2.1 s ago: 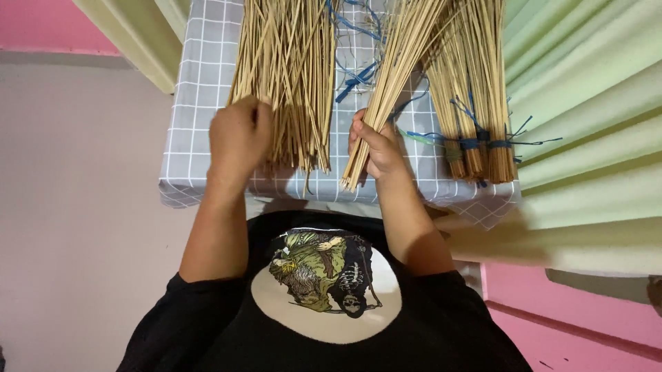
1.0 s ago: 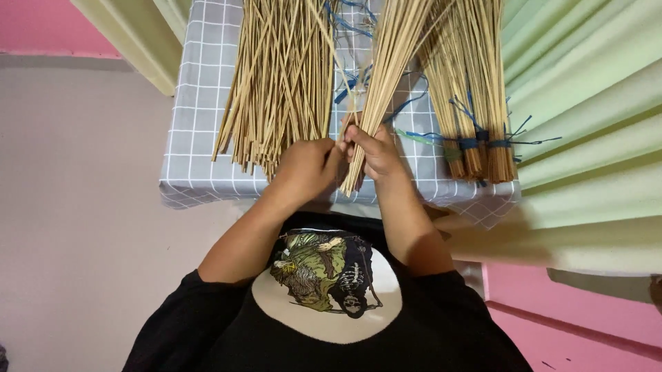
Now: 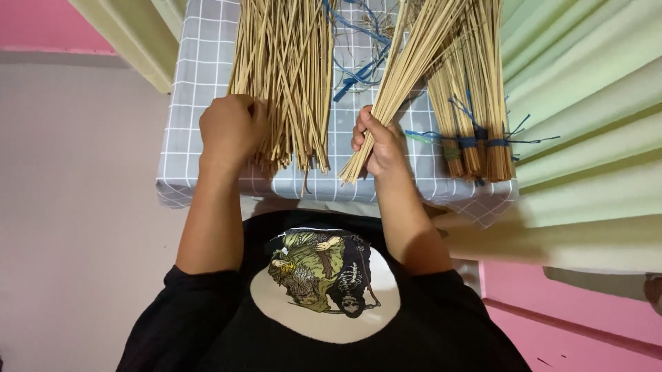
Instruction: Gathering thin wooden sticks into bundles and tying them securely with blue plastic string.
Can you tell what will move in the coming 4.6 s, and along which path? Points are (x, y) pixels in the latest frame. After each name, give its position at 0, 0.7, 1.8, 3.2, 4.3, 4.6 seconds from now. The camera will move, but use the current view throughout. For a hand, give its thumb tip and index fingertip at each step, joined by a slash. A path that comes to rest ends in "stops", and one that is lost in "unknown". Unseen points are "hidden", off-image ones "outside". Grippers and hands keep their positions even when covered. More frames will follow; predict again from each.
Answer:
bunch of thin wooden sticks: (400, 81) (385, 80) (390, 81) (373, 85) (372, 82) (365, 88)
left hand: (258, 106)/(254, 126) (357, 158)/(345, 162) (321, 141)/(319, 152) (348, 115)/(352, 112) (343, 133)/(343, 131) (344, 131)/(347, 124)
right hand: (365, 112)/(366, 113) (356, 118)/(351, 122) (359, 115)/(355, 117) (345, 136)/(345, 135) (345, 132)/(343, 128) (336, 144)/(337, 139)

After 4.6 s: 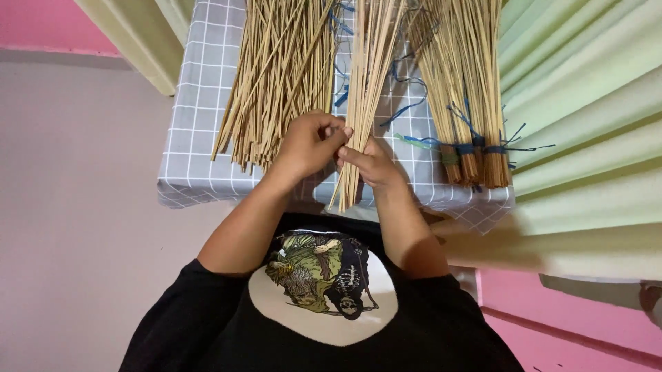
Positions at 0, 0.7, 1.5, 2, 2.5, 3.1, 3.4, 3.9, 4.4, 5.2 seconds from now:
bunch of thin wooden sticks: (366, 93) (392, 84) (392, 85) (396, 87) (400, 86) (392, 85) (394, 83) (391, 84) stops
left hand: (345, 135)/(347, 128) (261, 69)/(267, 77) (347, 147)/(343, 149) (317, 138)/(319, 142) (288, 99)/(280, 100) (346, 164)/(343, 169) (299, 125)/(303, 130) (270, 102)/(265, 111) (311, 128)/(307, 128) (338, 151)/(334, 162)
right hand: (336, 147)/(337, 143) (354, 124)/(352, 134) (351, 129)/(345, 131) (354, 126)/(344, 115) (356, 125)/(346, 116) (357, 120)/(342, 121) (355, 122)/(346, 122) (355, 122)/(346, 123) (351, 123)/(343, 125) (350, 127)/(348, 126)

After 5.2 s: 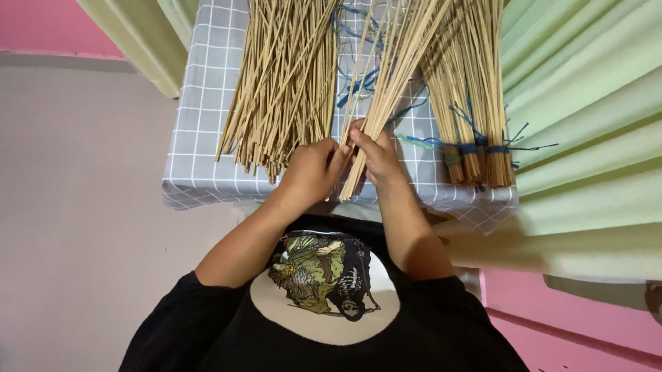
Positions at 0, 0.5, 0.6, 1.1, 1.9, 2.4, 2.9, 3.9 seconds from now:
left hand: (341, 152)/(337, 163) (271, 97)/(265, 113) (277, 106)/(267, 118) (351, 157)/(346, 163) (287, 106)/(280, 109) (353, 168)/(350, 171) (303, 128)/(305, 128) (344, 170)/(342, 175)

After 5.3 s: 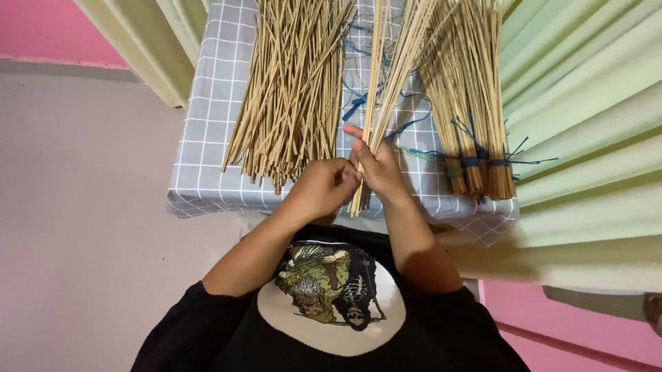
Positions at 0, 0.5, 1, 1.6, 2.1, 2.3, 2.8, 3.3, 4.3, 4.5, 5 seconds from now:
bunch of thin wooden sticks: (387, 100) (405, 97) (407, 95) (388, 100) (404, 102) (416, 98) (425, 97) (404, 99) (420, 96) (418, 103) (407, 104)
thin wooden stick: hidden hidden hidden (351, 100) (370, 93) (363, 96) hidden hidden hidden hidden hidden
left hand: (357, 181)/(358, 183) (328, 159)/(332, 149) (292, 127)/(298, 123) (362, 180)/(355, 182) (366, 180)/(363, 171) (346, 180)/(351, 170) (238, 124)/(232, 121) (293, 143)/(295, 140) (277, 129)/(281, 137) (238, 114)/(237, 120) (323, 154)/(324, 154)
right hand: (357, 140)/(346, 129) (370, 136)/(361, 127) (378, 131)/(366, 130) (358, 135)/(345, 137) (371, 128)/(358, 129) (381, 130)/(365, 129) (388, 136)/(375, 136) (372, 136)/(362, 134) (391, 132)/(378, 131) (388, 132)/(377, 130) (381, 135)/(369, 136)

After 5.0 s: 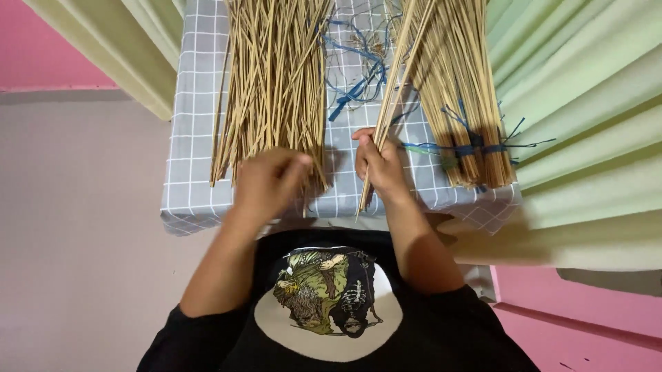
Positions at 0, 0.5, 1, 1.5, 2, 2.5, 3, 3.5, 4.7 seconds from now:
bunch of thin wooden sticks: (390, 98) (368, 102) (383, 98) (402, 96) (389, 97) (368, 102) (401, 98) (386, 106) (392, 98)
left hand: (305, 162)/(306, 161) (351, 189)/(349, 188) (323, 188)/(322, 187) (215, 132)/(219, 129) (307, 141)/(305, 147) (352, 187)/(352, 187) (229, 122)/(228, 125) (331, 176)/(331, 173) (311, 171)/(311, 178)
right hand: (366, 133)/(355, 135) (356, 138)/(346, 141) (368, 134)/(359, 139) (384, 128)/(377, 134) (373, 133)/(365, 139) (358, 136)/(342, 136) (383, 129)/(369, 132) (368, 137)/(355, 140) (375, 131)/(359, 140)

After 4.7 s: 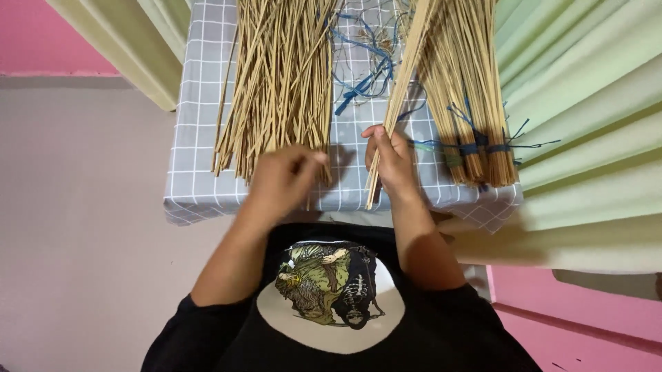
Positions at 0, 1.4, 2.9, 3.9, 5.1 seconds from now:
left hand: (317, 162)/(317, 169) (240, 125)/(239, 127) (228, 122)/(231, 128) (246, 129)/(242, 132) (316, 174)/(322, 179)
right hand: (381, 126)/(365, 134) (395, 120)/(373, 122) (402, 122)/(386, 124) (394, 126)/(381, 128) (386, 131)/(368, 127)

